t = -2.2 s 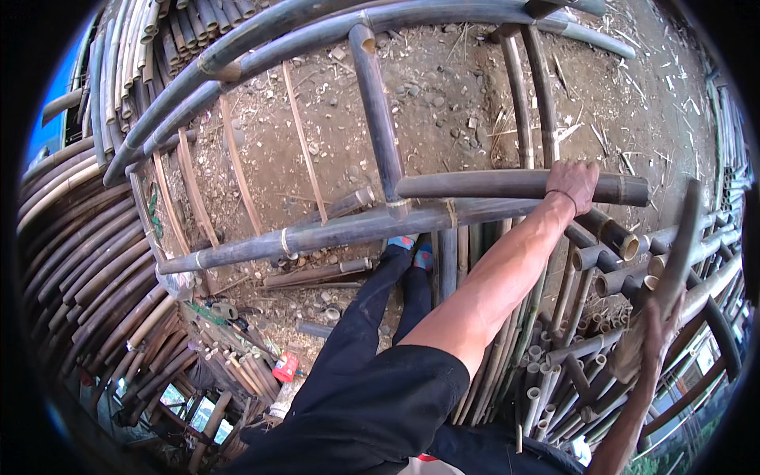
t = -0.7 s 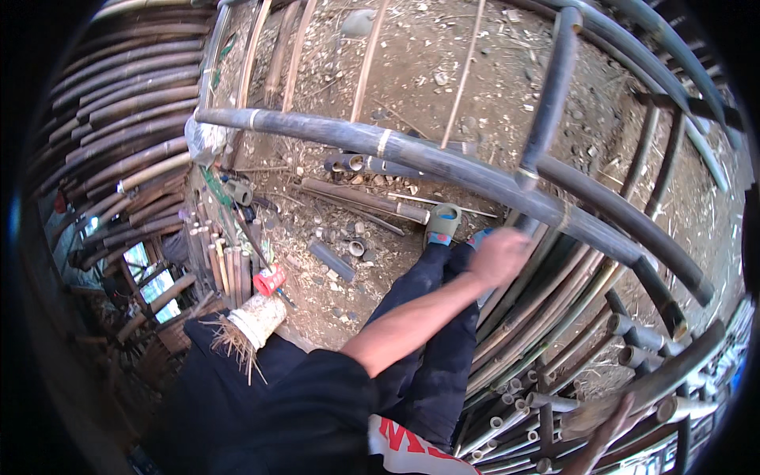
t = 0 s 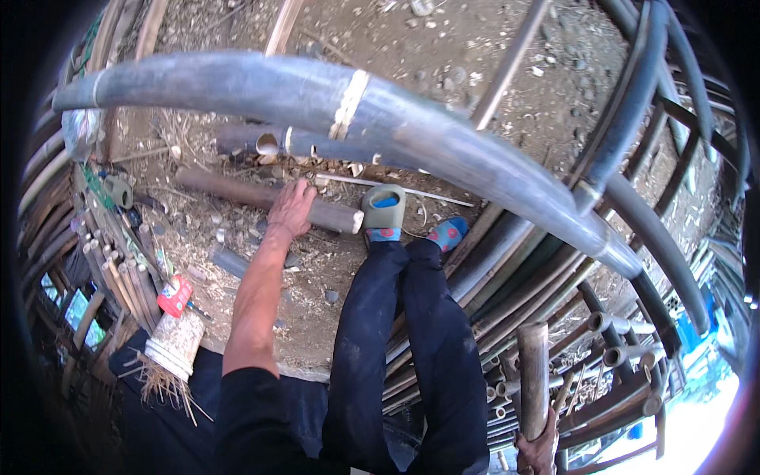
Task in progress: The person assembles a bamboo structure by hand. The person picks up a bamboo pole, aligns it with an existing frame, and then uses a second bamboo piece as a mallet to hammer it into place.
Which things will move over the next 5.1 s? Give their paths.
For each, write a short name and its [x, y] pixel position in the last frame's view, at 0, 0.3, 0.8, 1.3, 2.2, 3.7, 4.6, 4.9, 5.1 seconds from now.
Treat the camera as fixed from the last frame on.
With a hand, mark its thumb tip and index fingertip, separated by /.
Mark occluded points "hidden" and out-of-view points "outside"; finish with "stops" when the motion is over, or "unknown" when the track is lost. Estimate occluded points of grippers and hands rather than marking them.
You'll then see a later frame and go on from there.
thick wooden mallet stick: [533, 392] [530, 407] [563, 383] [606, 382] [671, 344] [720, 297] [727, 287] [725, 293] [726, 306]
dark brown bamboo pole: [268, 198] [281, 260] hidden hidden hidden [722, 153] [720, 124] stops
left hand: [307, 218]/[313, 189] [331, 272]/[337, 211] unknown
right hand: [517, 436]/[552, 406] [508, 440]/[538, 413] [534, 434]/[560, 398] [586, 428]/[593, 399] [669, 384]/[652, 357] [727, 287]/[728, 294] [730, 290]/[735, 278] [732, 285]/[736, 282] [738, 290]/[737, 288]

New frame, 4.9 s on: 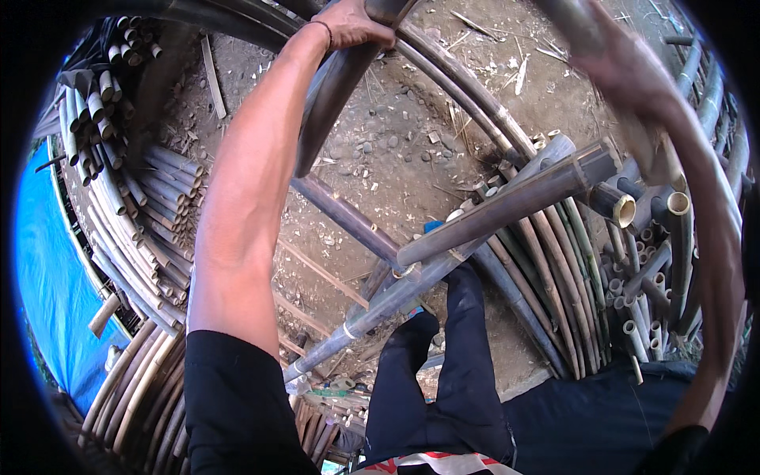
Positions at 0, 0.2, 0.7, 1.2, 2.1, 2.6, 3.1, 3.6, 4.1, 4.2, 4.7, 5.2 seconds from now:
thick wooden mallet stick: [600, 53] [628, 55] [568, 43] [613, 15] [560, 32] [614, 54] [501, 359] [521, 337] [506, 341] [504, 341] [501, 327] [500, 321]
dark brown bamboo pole: [344, 71] [344, 69] [351, 62] [353, 58] [348, 61] [349, 48] [349, 68] stops
thin bamboo slat: hidden hidden hidden hidden hidden hidden [395, 337] [395, 337] [408, 350] [389, 373] [314, 308] [319, 301]
thin bamboo slat: hidden hidden hidden hidden hidden hidden [395, 331] [395, 331] [407, 347] [388, 367] [307, 305] [303, 302]
left hand: [394, 41]/[395, 19] [393, 44]/[393, 19] [389, 52]/[381, 30] [389, 45]/[381, 21] [380, 55]/[369, 30] [377, 45]/[353, 13] [421, 350]/[425, 350] [417, 310]/[427, 320] [411, 341]/[413, 342] [408, 357]/[409, 357] [327, 292]/[330, 278] [339, 291]/[340, 284]
right hand: [579, 41]/outside [593, 22]/outside [569, 76]/[574, 12] [588, 15]/outside [575, 50]/outside [600, 82]/[622, 38] [523, 394]/[519, 353] [536, 378]/[522, 334] [516, 381]/[515, 336] [515, 377]/[513, 333] [521, 361]/[525, 318] [521, 358]/[530, 316]

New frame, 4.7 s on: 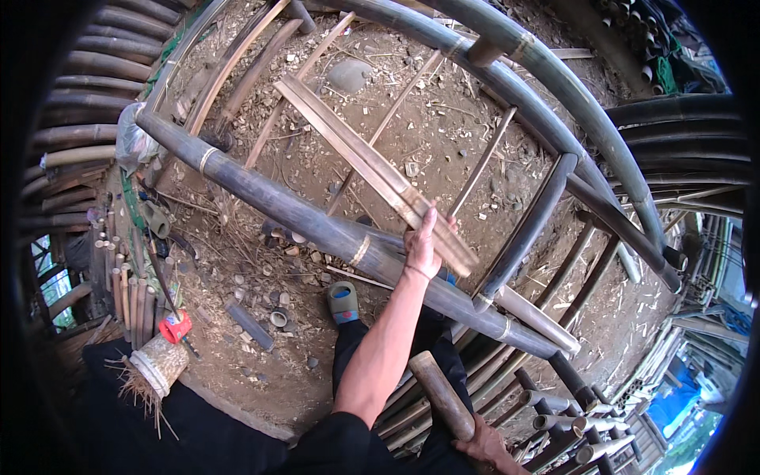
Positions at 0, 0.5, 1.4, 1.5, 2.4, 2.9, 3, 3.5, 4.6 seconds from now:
thick wooden mallet stick: [449, 404] [459, 400] [473, 409] [484, 415] [618, 415] [638, 372] [635, 386] [631, 368] [622, 395]
thin bamboo slat: [370, 178] [367, 179] [600, 272] [602, 324] [612, 299] [607, 282] [603, 281] [604, 271] [604, 268]
left hand: [433, 209]/[432, 202] [404, 213]/[400, 208] [571, 263]/[579, 257] [589, 300]/[597, 299] [609, 301]/[592, 282] [605, 286]/[589, 273] [602, 283]/[588, 273] [600, 272]/[587, 261] [563, 241]/[566, 226]
right hand: [453, 443]/[473, 414] [464, 441]/[481, 416] [460, 436]/[473, 420] [471, 438]/[478, 424] [617, 422]/[602, 414] [631, 377]/[643, 375] [632, 380]/[638, 383] [621, 377]/[637, 367] [619, 399]/[619, 394]

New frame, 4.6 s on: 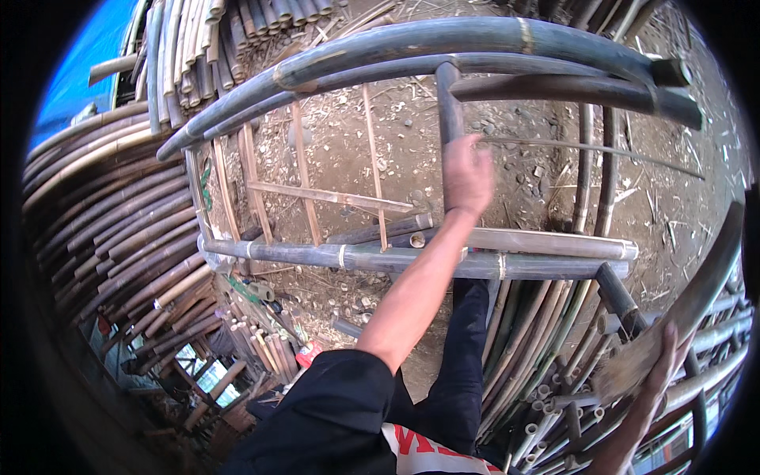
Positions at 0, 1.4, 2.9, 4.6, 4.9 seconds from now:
thick wooden mallet stick: [683, 315] [606, 405] [703, 344] [660, 348] [568, 260]
thin bamboo slat: [329, 197] [599, 239] [588, 215] [577, 212] [574, 210]
left hand: [485, 154]/[477, 138] [560, 232]/[552, 220] [594, 232]/[567, 219] [583, 225]/[560, 215] [500, 260]/[498, 246]
right hand: [671, 326]/[685, 311] [581, 426]/[591, 408] [704, 341]/[704, 339] [659, 361]/[658, 346] [547, 316]/[595, 271]

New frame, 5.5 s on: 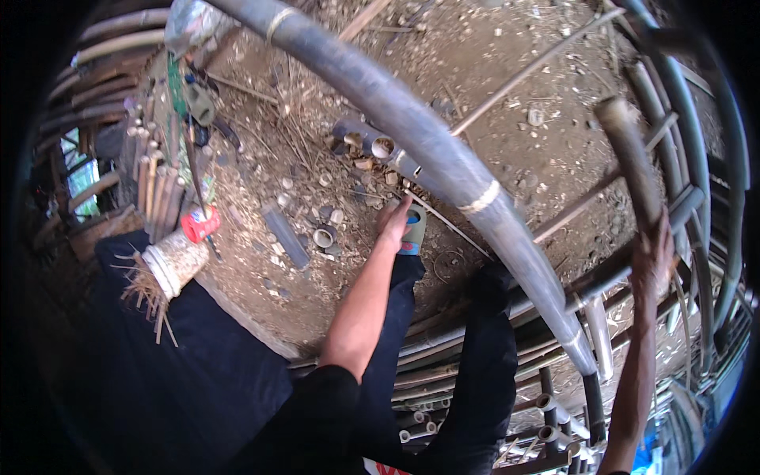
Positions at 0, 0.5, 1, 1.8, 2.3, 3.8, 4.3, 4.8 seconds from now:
thick wooden mallet stick: [645, 196] [659, 188] [642, 213] stops
dark brown bamboo pole: [703, 279] [703, 279] [703, 279] [703, 279] [703, 279] [703, 302] [703, 311] [707, 322]
thick bamboo tube with holes: [410, 169] [402, 207] [369, 263] [385, 228] [618, 225] [646, 360] [640, 368] [644, 366]
left hand: [405, 196]/[401, 209] [383, 193]/[380, 190] [322, 241]/[331, 235] [336, 255]/[361, 229] [696, 398]/[691, 341] [698, 348]/[707, 331] stops
right hand: [644, 231]/[665, 203] [654, 230]/[677, 202] [477, 212]/[494, 183] [386, 388]/[390, 324] [644, 439]/[670, 352] [653, 406]/[670, 408] stops

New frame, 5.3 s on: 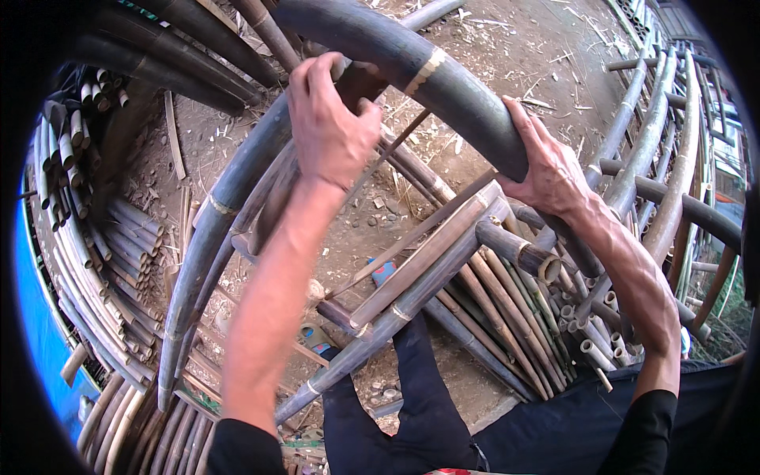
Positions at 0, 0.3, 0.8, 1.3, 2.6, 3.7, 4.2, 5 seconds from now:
dark brown bamboo pole: [291, 166] [300, 161] [300, 161] [300, 161] [311, 160] [325, 157] stops
thin bamboo slat: [370, 170] [358, 190] [367, 194] [366, 193] [367, 188] [367, 188] [369, 188] [365, 220]
thick bamboo tube with holes: [481, 116] [485, 114] [507, 110] [501, 131] [485, 115] [499, 132] [503, 132] [497, 143]
left hand: [368, 107]/[333, 64] [420, 143]/[405, 119] [413, 152]/[417, 139] [412, 156]/[415, 141] [394, 134]/[358, 119] [383, 127]/[350, 110] [380, 130]/[348, 112] [451, 180]/[441, 163]
right hand: [505, 177]/[504, 99] [506, 169]/[506, 89] [521, 153]/[514, 73] [508, 175]/[512, 97] [503, 160]/[503, 95] [511, 170]/[514, 108] [512, 172]/[517, 106] [513, 190]/[515, 113]

